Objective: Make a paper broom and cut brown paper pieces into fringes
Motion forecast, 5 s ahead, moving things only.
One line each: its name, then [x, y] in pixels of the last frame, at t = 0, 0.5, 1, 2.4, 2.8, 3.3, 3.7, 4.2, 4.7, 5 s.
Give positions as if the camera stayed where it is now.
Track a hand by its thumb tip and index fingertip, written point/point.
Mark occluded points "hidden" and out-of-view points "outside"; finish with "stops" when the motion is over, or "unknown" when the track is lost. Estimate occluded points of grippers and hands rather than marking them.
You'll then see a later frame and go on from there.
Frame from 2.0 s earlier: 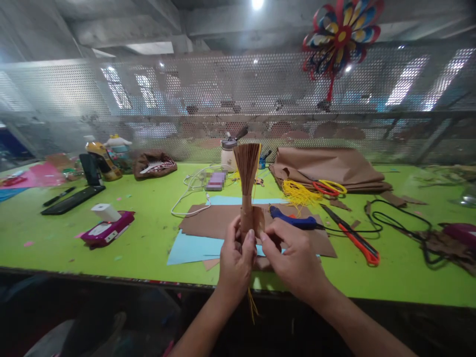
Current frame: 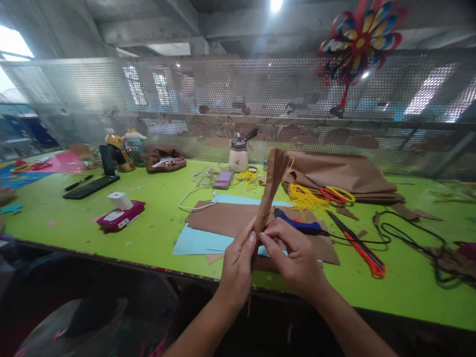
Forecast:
brown paper broom with yellow string: [263, 212] [267, 214] [274, 214] [253, 200] [255, 201] stops
blue hot glue gun: [297, 224] [297, 224] [297, 224] [286, 218] [310, 208] [307, 209] [307, 219] [308, 209] [306, 221] [308, 206]
left hand: [257, 236]/[260, 217] [264, 240]/[262, 220] [264, 242]/[269, 219] [254, 202]/[257, 197] [257, 204]/[257, 199] stops
right hand: [266, 241]/[263, 246] [267, 237]/[272, 232] [268, 220]/[281, 224] [298, 225]/[285, 212] [307, 222]/[298, 217] [305, 222]/[300, 219] [306, 231]/[301, 227] [307, 224]/[303, 220] [306, 234]/[302, 230] [305, 221]/[304, 219]

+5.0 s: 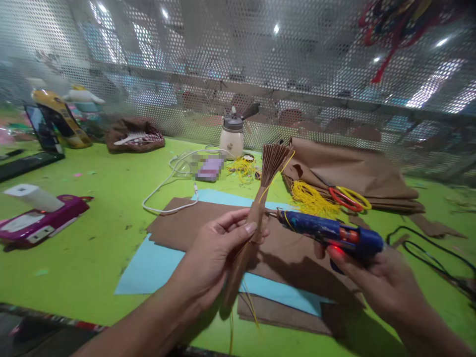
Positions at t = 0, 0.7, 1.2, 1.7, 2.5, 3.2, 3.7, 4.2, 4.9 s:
brown paper broom with yellow string: [254, 221] [251, 220] [254, 222] [246, 219] [265, 226] [271, 236] [267, 230] [266, 233] [262, 230]
blue hot glue gun: [335, 233] [330, 250] [335, 229] [304, 236] [320, 267] stops
left hand: [256, 226]/[260, 213] [255, 223]/[257, 211] [258, 227]/[261, 214] [251, 223]/[249, 206] [265, 243]/[270, 213] [274, 258]/[277, 217] [273, 255]/[273, 222] [270, 254]/[272, 222] [264, 239]/[268, 215]
right hand: [329, 256]/[325, 250] [327, 272]/[319, 261] [331, 249]/[324, 238] [313, 248]/[298, 223] [287, 229]/[260, 225] [293, 224]/[256, 221] [276, 225]/[261, 240] [269, 219]/[240, 231] [268, 238]/[252, 222]

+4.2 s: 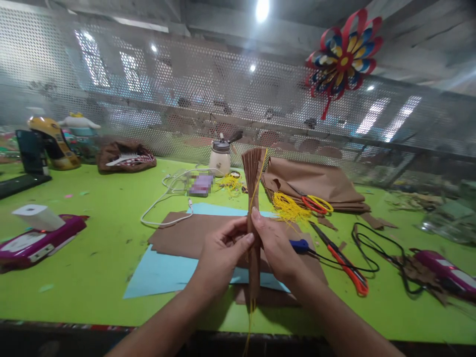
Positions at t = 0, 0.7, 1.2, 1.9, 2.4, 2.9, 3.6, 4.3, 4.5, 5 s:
brown paper broom with yellow string: [254, 225] [250, 224] [249, 223] [230, 220] [224, 285] [161, 254] [200, 228] stops
bundle of yellow strings: [289, 207] [289, 207] [289, 207] [289, 207] [289, 207] [289, 207] [265, 182] [246, 164] [237, 184] [237, 184]
left hand: [257, 237]/[257, 218] [252, 228]/[254, 215] [251, 229]/[253, 215] [233, 231]/[235, 217] [236, 302]/[234, 281] [179, 252]/[186, 244] [211, 221]/[211, 226] [208, 220]/[209, 222] stops
right hand: [255, 214]/[236, 226] [255, 229]/[244, 221] [250, 233]/[246, 215] [228, 275]/[230, 289] [249, 332]/outside unknown

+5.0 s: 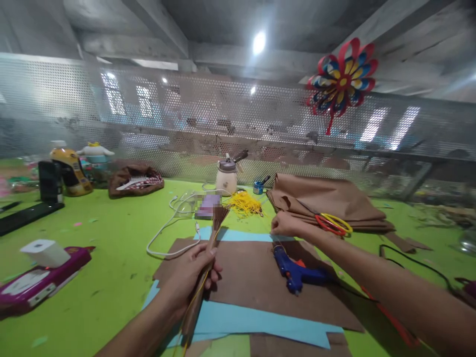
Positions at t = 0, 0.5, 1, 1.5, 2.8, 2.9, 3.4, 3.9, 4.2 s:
brown paper broom with yellow string: [207, 260] [207, 259] [209, 263] [209, 262] [214, 295] [211, 326] stops
blue hot glue gun: [295, 272] [295, 272] [295, 272] [283, 246] [312, 259] [307, 256] [325, 242] [331, 246] [331, 243]
left hand: [217, 249]/[217, 252] [220, 250]/[220, 251] [222, 251]/[220, 249] [223, 252]/[221, 249] [219, 250]/[214, 241] [226, 234]/[225, 222] [245, 209]/[241, 214] [251, 205]/[251, 206] [278, 227]/[277, 214]
right hand: [274, 234]/[276, 234] [275, 213]/[280, 215] [265, 179]/[263, 180] [287, 235]/[287, 235] [325, 269]/[309, 249] [322, 267]/[306, 247] [331, 255]/[319, 235] [331, 262]/[321, 248] [338, 269]/[327, 263]

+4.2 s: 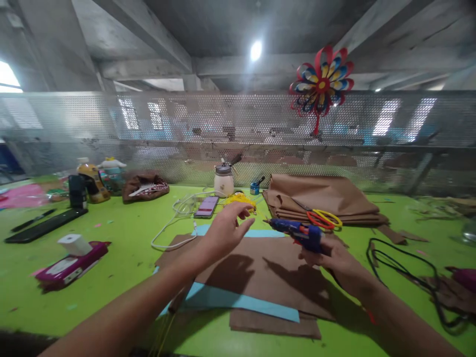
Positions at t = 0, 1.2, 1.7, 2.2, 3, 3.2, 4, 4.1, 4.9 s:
brown paper broom with yellow string: [184, 290] [184, 290] [184, 290] [184, 290] [217, 248] [228, 247] [230, 255] [226, 252] [239, 246]
blue hot glue gun: [299, 232] [309, 243] [299, 256] [291, 263] [317, 263] stops
left hand: [252, 219]/[254, 209] outside unknown
right hand: [306, 254]/[301, 251] [316, 266]/[307, 257] [314, 265]/[297, 244] [288, 250]/[283, 250] [242, 258]/[235, 257] [242, 250]/[234, 251] [254, 247]/[252, 253] [261, 241]/[258, 246] [260, 234]/[258, 240]

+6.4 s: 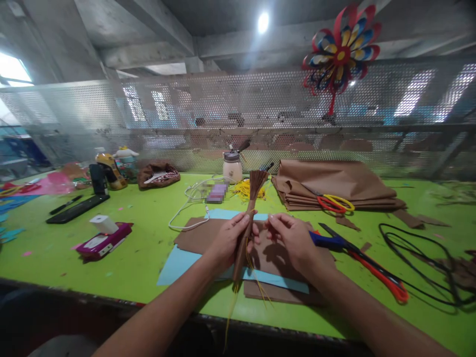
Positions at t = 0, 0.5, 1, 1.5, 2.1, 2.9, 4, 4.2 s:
brown paper broom with yellow string: [246, 228] [241, 222] [239, 223] [233, 225] [234, 227] [254, 233] [226, 226] [227, 224]
left hand: [251, 219]/[258, 218] [243, 214]/[245, 212] [242, 214]/[246, 216] [238, 214]/[242, 212] [238, 214]/[240, 216] [257, 228]/[266, 232] [226, 209]/[231, 211] [230, 210]/[233, 213]
right hand: [270, 217]/[266, 227] [246, 244]/[245, 247] [247, 246]/[255, 250] [247, 255]/[241, 264] [256, 260]/[258, 271] [290, 199]/[286, 210] [239, 291]/[249, 306] [244, 286]/[256, 291]

